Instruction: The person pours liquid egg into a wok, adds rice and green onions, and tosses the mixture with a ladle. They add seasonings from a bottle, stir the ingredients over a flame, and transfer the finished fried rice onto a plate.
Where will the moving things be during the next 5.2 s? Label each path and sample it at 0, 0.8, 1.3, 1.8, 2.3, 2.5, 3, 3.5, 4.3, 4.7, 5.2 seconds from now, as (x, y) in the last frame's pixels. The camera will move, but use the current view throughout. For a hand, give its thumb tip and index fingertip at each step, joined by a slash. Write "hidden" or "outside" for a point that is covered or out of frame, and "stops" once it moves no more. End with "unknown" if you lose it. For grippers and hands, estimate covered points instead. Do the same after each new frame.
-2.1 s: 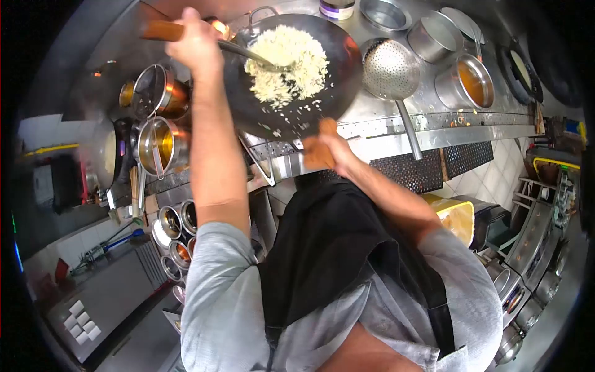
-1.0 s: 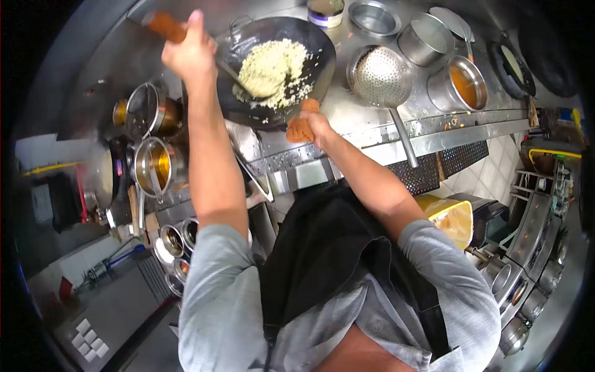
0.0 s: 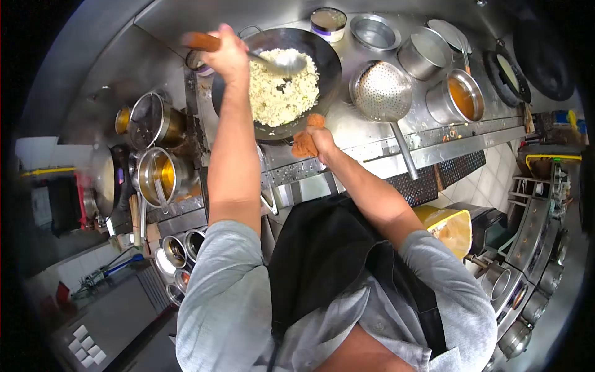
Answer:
black wok: (277, 85) (277, 86) (276, 85) (280, 96) (290, 128) (282, 112) (292, 111) (291, 113) (275, 87) stops
metal ladle with wooden handle: (251, 56) (227, 73) (219, 95) (225, 76) (199, 91) (245, 102) (237, 88) (218, 79) (234, 66) (241, 53) (247, 60)
orange cloth: (306, 139) (305, 142) (305, 142) (308, 150) (333, 196) (310, 157) (315, 166) (328, 180) (330, 161) (359, 179) (360, 183)
fried rice: (283, 88) (276, 93) (276, 84) (283, 95) (279, 93) (287, 116) (285, 105) (286, 92) (274, 83) (273, 85) (278, 89)
left hand: (220, 17)/(223, 29) (190, 33)/(191, 45) (199, 48)/(199, 63) (188, 27)/(186, 38) (145, 51)/(152, 70) (204, 50)/(208, 65) (199, 43)/(204, 57) (175, 33)/(176, 48) (221, 23)/(219, 39) (230, 1)/(224, 17) (223, 13)/(224, 25)
right hand: (306, 128)/(300, 130) (301, 128)/(296, 133) (302, 130)/(294, 134) (307, 135)/(296, 139) (328, 180)/(318, 181) (310, 149)/(301, 153) (315, 153)/(306, 156) (325, 166)/(316, 165) (330, 144)/(326, 149) (362, 169)/(354, 173) (362, 170)/(355, 174)

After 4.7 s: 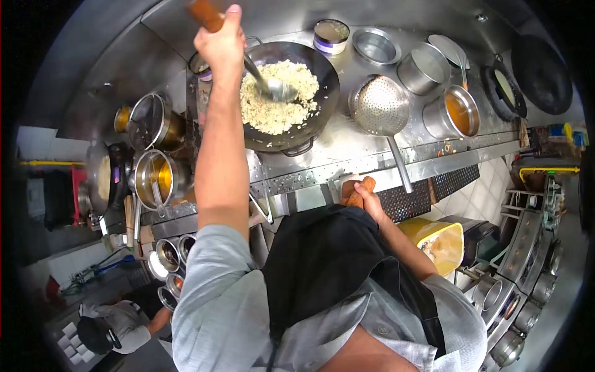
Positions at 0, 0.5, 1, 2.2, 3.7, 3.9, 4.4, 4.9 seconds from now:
black wok: (280, 96) (280, 96) (280, 96) (275, 95) (295, 121) (294, 133) (292, 134) (279, 98)
metal ladle with wooden handle: (248, 62) (253, 70) (217, 67) (233, 88) (243, 125) (216, 101) (201, 91) (225, 92)
orange cloth: (354, 192) (355, 195) (360, 196) (305, 152) (309, 171) (326, 202) (331, 200) (312, 168)
fried rice: (278, 97) (282, 99) (279, 105) (274, 93) (284, 121) (281, 101) (282, 99) (283, 97)
left hand: (241, 9)/(234, 25) (233, 20)/(233, 33) (187, 29)/(189, 39) (201, 51)/(202, 63) (201, 69)/(211, 93) (174, 65)/(182, 83) (148, 42)/(153, 64) (217, 41)/(214, 56)
right hand: (358, 181)/(350, 186) (358, 183)/(351, 186) (364, 184)/(355, 190) (308, 132)/(301, 147) (312, 166)/(305, 166) (323, 187)/(315, 184) (328, 181)/(319, 179) (313, 151)/(309, 156)

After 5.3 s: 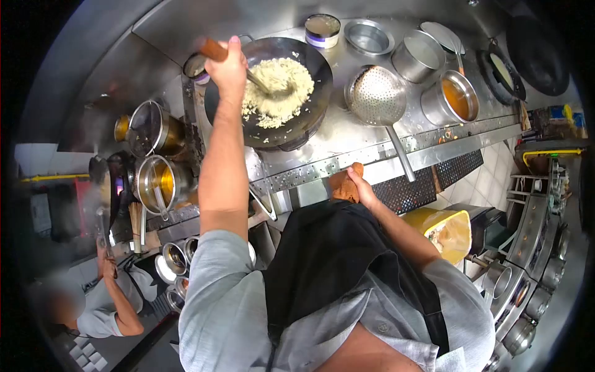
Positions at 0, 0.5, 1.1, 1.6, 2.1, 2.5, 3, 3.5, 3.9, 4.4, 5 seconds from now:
black wok: (271, 93) (271, 93) (271, 93) (271, 93) (261, 95) (268, 125) (264, 126) (272, 116) (278, 117) (268, 95) (266, 94)
metal ladle with wooden handle: (249, 74) (237, 63) (232, 71) (213, 105) (252, 136) (224, 197) (239, 201) (250, 196) (252, 182) (263, 109) (245, 153)
orange cloth: (346, 185) (350, 187) (352, 187) (346, 179) (299, 145) (314, 174) (311, 171) (311, 161) (319, 169) (327, 163) (306, 142)
fried rice: (276, 91) (274, 97) (275, 97) (275, 96) (270, 95) (280, 121) (273, 115) (287, 113) (279, 102) (274, 99) (271, 103)
left hand: (235, 32)/(231, 45) (221, 13)/(216, 27) (199, 27)/(202, 37) (180, 65)/(183, 83) (238, 162)/(246, 152) (212, 249)/(207, 217) (237, 257)/(228, 227) (245, 253)/(237, 225) (251, 240)/(240, 215) (271, 139)/(259, 122) (244, 201)/(233, 178)
right hand: (349, 168)/(342, 175) (353, 167)/(346, 174) (360, 168)/(349, 176) (353, 158)/(341, 167) (296, 128)/(292, 139) (308, 150)/(299, 155) (309, 158)/(300, 162) (312, 152)/(302, 158) (318, 158)/(308, 162) (330, 143)/(322, 150) (300, 130)/(295, 136)

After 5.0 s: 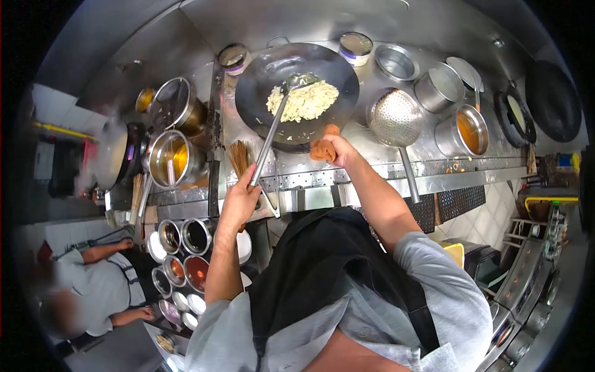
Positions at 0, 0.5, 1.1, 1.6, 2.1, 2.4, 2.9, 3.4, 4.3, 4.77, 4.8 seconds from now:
black wok: (297, 94) (301, 114) (310, 132) (319, 116) (319, 133) (323, 134) (349, 155) (392, 293) (424, 351) (439, 349) (441, 349)
metal ladle with wooden handle: (268, 142) (266, 165) (275, 176) (235, 178) (288, 191) (291, 193) (357, 227) (445, 338) outside outside outside
orange cloth: (324, 147) (324, 175) (336, 204) (344, 182) (357, 194) (363, 201) (399, 177) (448, 223) (470, 285) (480, 271) (482, 268)
fried rice: (303, 100) (302, 109) (302, 96) (319, 109) (319, 139) (322, 141) (341, 156) (383, 276) (421, 330) (409, 341) (411, 341)
left hand: (257, 187)/(251, 163) (253, 211)/(249, 187) (265, 225)/(258, 201) (233, 227)/(225, 201) (274, 218)/(277, 211) (277, 224)/(289, 210) (368, 260)/(364, 246) (463, 338)/(451, 332) (440, 359)/(427, 371) (471, 351)/(456, 364) (473, 350)/(458, 363)
right hand: (321, 135)/(315, 140) (325, 163)/(317, 164) (335, 192)/(325, 191) (346, 171)/(340, 166) (358, 180)/(350, 180) (362, 188)/(355, 186) (394, 170)/(387, 169) (441, 229)/(429, 229) (463, 295)/(457, 291) (471, 284)/(460, 284) (473, 283)/(462, 283)

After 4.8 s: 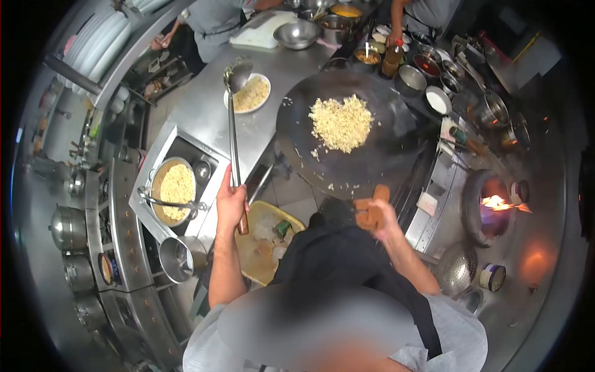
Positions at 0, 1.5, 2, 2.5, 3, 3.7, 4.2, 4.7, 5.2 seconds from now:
black wok: (347, 132) (363, 168) (349, 156) (344, 145) (362, 162) (358, 152) (365, 154) (366, 163) (372, 167)
metal ladle with wooden handle: (232, 142) (338, 200) (308, 179) (231, 124) (232, 124) (308, 199) (327, 198) (321, 195) (309, 167)
orange cloth: (370, 210) (382, 230) (373, 220) (367, 206) (376, 215) (376, 208) (380, 208) (376, 228) (388, 218)
fried rice: (341, 123) (364, 157) (335, 129) (247, 92) stops
left hand: (244, 184)/(230, 163) (326, 217)/(325, 206) (290, 210)/(296, 198) (238, 145)/(230, 132) (241, 150)/(229, 135) (294, 241)/(287, 219) (311, 243)/(308, 220) (322, 223)/(314, 206) (294, 204)/(301, 183)
right hand: (371, 193)/(363, 189) (384, 224)/(385, 218) (373, 210)/(364, 211) (369, 194)/(360, 196) (377, 205)/(369, 206) (377, 197)/(372, 197) (385, 190)/(380, 192) (376, 221)/(377, 215) (391, 206)/(383, 207)

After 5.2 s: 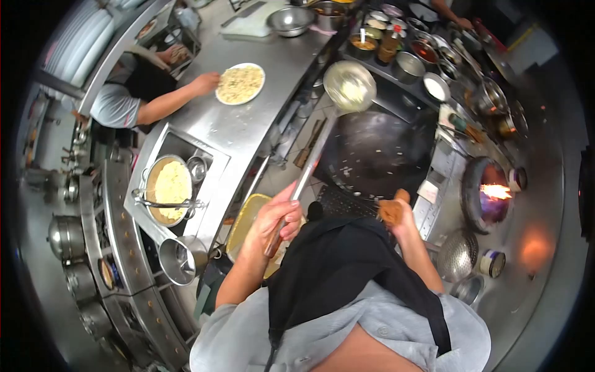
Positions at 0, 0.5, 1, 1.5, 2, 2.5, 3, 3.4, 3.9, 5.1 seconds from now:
black wok: (372, 156) (467, 159) (475, 190) (459, 168) stops
metal ladle with wooden handle: (311, 161) (234, 111) (365, 80) (432, 113) (477, 153) (476, 210) (472, 220) (455, 239) (444, 251) (454, 102)
orange cloth: (391, 209) (452, 204) (456, 206) (444, 163) (427, 168) (347, 191) (326, 217) (310, 221) (305, 222) (398, 162)
left hand: (298, 201)/(303, 178) (241, 161)/(229, 139) (342, 127)/(342, 119) (394, 120)/(398, 116) (440, 126)/(453, 128) (473, 198)/(471, 200) (471, 208)/(471, 212) (445, 227)/(451, 228) (444, 252)/(444, 250) (438, 83)/(443, 92)
right hand: (395, 197)/(386, 198) (460, 193)/(452, 189) (468, 204)/(462, 200) (452, 166)/(451, 161) (436, 176)/(430, 172) (350, 205)/(352, 197) (328, 231)/(331, 221) (313, 232)/(317, 222) (312, 231)/(312, 224) (398, 156)/(401, 169)

